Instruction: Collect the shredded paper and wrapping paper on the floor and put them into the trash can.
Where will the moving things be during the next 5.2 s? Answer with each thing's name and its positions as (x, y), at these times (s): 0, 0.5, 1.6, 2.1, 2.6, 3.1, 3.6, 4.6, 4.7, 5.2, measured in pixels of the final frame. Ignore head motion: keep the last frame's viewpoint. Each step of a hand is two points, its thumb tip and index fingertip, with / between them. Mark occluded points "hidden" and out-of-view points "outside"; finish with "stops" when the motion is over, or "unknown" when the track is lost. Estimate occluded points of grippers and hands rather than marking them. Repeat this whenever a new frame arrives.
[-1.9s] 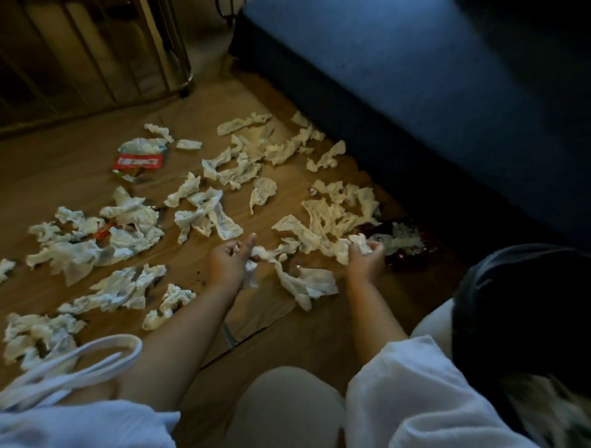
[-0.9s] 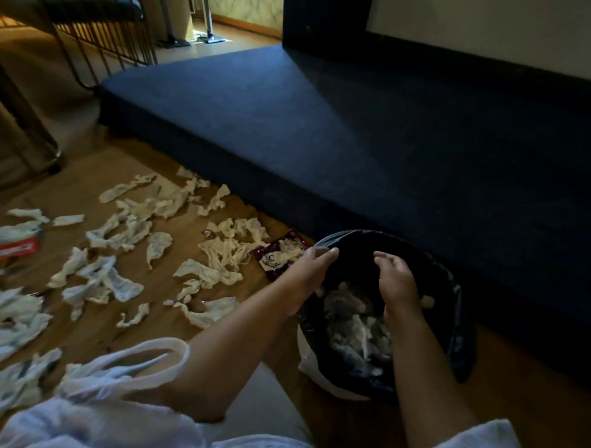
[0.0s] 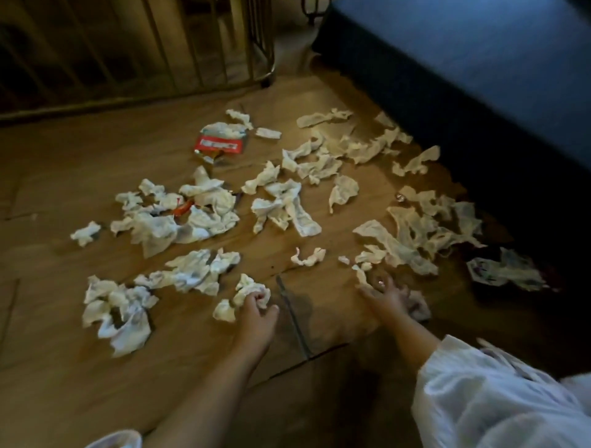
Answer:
crumpled tissue wad: (248, 294) (260, 307) (180, 334) (192, 299) (224, 310) (570, 226) hidden hidden hidden hidden
curled clump of tissue: (118, 312) (118, 312) (143, 309) (141, 307) hidden hidden hidden hidden hidden hidden
folded white tissue piece: (414, 304) (332, 320) hidden (369, 323) (354, 299) outside outside hidden hidden hidden
small twisted tissue scrap: (308, 258) (308, 258) (301, 259) (381, 297) hidden hidden hidden hidden hidden hidden
left hand: (274, 303)/(264, 292) (267, 306)/(259, 296) (204, 329)/(170, 316) (203, 294)/(190, 298) (239, 299)/(227, 294) (493, 192)/(482, 213) outside (496, 203)/(464, 204) (392, 190)/(377, 193) (242, 142)/(242, 146)
right hand: (359, 284)/(384, 270) (335, 327)/(325, 313) (303, 275)/(297, 252) (356, 330)/(367, 310) (349, 299)/(348, 299) outside outside (543, 203)/(513, 205) (423, 193)/(409, 199) (319, 164)/(321, 165)

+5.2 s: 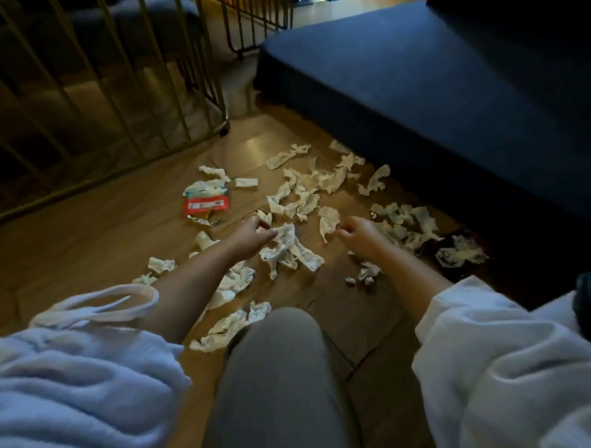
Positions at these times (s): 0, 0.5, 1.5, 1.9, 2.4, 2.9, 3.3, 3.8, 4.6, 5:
large forked white tissue: (289, 249) (289, 249) (272, 257) (307, 253) (381, 227) (367, 269) (419, 255) outside outside outside
crumpled white tissue bunch: (233, 281) (235, 279) (239, 275) (256, 274) (343, 232) (344, 240) (386, 227) outside hidden hidden
long wide tissue strip: (382, 258) (382, 258) (382, 258) (382, 258) (382, 258) (367, 267) (444, 260) outside hidden hidden
left hand: (278, 229)/(270, 227) (260, 262)/(254, 255) (239, 271)/(234, 271) (255, 283)/(257, 263) (341, 228)/(340, 233) (345, 235)/(347, 231) (395, 213)/(399, 219) outside outside (418, 241)/(416, 239)
right hand: (336, 230)/(335, 228) (307, 249)/(307, 250) (277, 266)/(274, 253) (313, 248)/(310, 242) (377, 227)/(380, 228) (383, 267)/(381, 255) (448, 221)/(436, 232) outside outside (453, 246)/(449, 244)

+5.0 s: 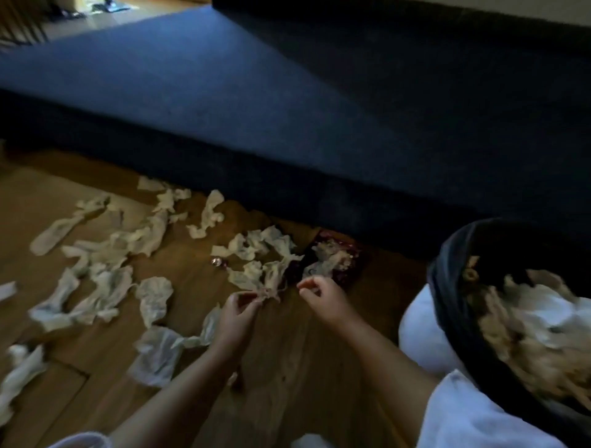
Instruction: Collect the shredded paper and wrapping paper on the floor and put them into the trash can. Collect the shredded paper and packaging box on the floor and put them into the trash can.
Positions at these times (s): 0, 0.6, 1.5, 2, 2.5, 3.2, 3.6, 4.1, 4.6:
purple KIS candy bag: (328, 260) (316, 290) (302, 335) (306, 337) (309, 305) outside (583, 334) outside outside
thin crumpled tissue scraps: (166, 349) (162, 343) (232, 339) (237, 327) (242, 311) (570, 256) (567, 327) (539, 328) hidden
left hand: (258, 299)/(256, 294) (214, 330)/(185, 315) (237, 335)/(239, 346) (264, 349)/(266, 318) (246, 303)/(243, 314) (544, 244)/(527, 250) (567, 276)/(514, 251) (307, 306)/(310, 297) (210, 389)/(207, 364)
right hand: (301, 286)/(297, 282) (294, 328)/(302, 309) (312, 328)/(305, 329) (320, 337)/(335, 333) (330, 299)/(332, 311) outside (587, 318)/outside (363, 270)/(353, 262) (258, 320)/(253, 309)

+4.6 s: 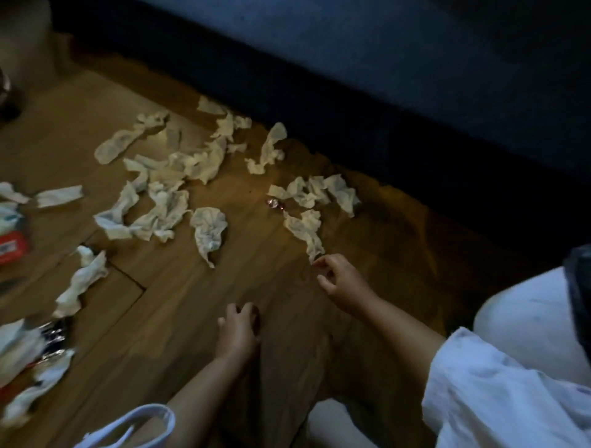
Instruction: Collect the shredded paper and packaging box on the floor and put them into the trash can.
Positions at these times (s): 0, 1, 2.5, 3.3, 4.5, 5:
oval tissue piece: (209, 231) (205, 219) (245, 236) outside hidden hidden
twisted tissue piece: (306, 231) (286, 234) (293, 223) outside hidden hidden
ragged tissue strip: (317, 191) (317, 191) hidden outside hidden hidden
left hand: (258, 329)/(256, 305) (225, 247)/(221, 240) (244, 238)/(244, 235) outside (36, 275)/(43, 273) outside
right hand: (316, 273)/(311, 260) (299, 243)/(298, 235) (292, 230)/(292, 219) outside (31, 228)/(49, 229) outside

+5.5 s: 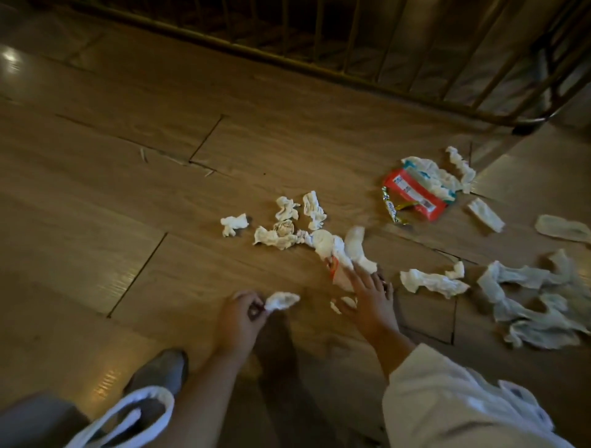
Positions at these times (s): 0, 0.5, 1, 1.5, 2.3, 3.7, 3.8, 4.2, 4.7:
small orange wrapper: (332, 269) (332, 269) (332, 269) (326, 295) (299, 227) (393, 281) (442, 272) outside hidden
silver foil wrapper: (392, 289) (392, 289) (415, 308) (440, 330) (414, 328) (508, 324) (573, 349) outside hidden
small white tissue scrap: (281, 301) (262, 232) hidden hidden hidden hidden hidden hidden hidden
knotted tissue strip: (291, 238) (291, 238) (320, 259) (334, 266) (294, 208) (389, 247) (442, 232) outside hidden
broad folded tissue: (356, 253) (348, 270) (357, 278) (399, 284) (365, 298) (496, 258) (562, 255) outside hidden
twisted white tissue strip: (434, 282) (434, 282) (434, 282) (446, 283) (383, 285) (469, 286) (519, 289) outside hidden
left hand: (267, 314)/(262, 308) (260, 239)/(260, 216) (320, 270)/(305, 259) (344, 303)/(343, 266) (301, 206)/(289, 184) (420, 245)/(416, 243) (493, 233)/(478, 234) outside unknown
right hand: (334, 296)/(347, 261) (330, 313)/(332, 276) (353, 270)/(356, 265) (392, 280)/(412, 267) (356, 304)/(362, 285) (487, 243)/(481, 254) (559, 237)/(546, 246) outside unknown

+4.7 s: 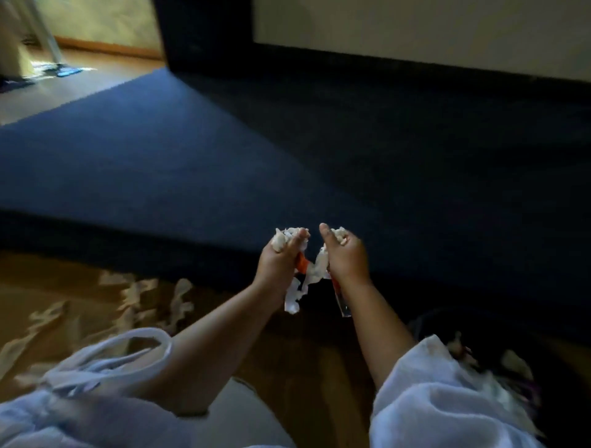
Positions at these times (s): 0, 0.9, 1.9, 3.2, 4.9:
small orange wrapper: (302, 263) outside hidden hidden hidden
silver foil wrapper: (342, 300) outside hidden hidden hidden
knotted tissue strip: (290, 240) (484, 406) hidden hidden hidden
broad folded tissue: (338, 236) (532, 402) hidden hidden hidden
bent tissue strip: (179, 303) (179, 303) (179, 303) (173, 329) (202, 319)
long crumpled white tissue: outside outside outside (37, 417) (137, 333)
left hand: (306, 232)/(307, 243) (507, 340)/(490, 342) (135, 324)/(140, 321) (60, 415)/(16, 426) (130, 307)/(133, 323)
right hand: (322, 224)/(325, 243) (521, 331)/(503, 342) (161, 312)/(163, 313) (163, 346)/(166, 332) (190, 315)/(178, 325)

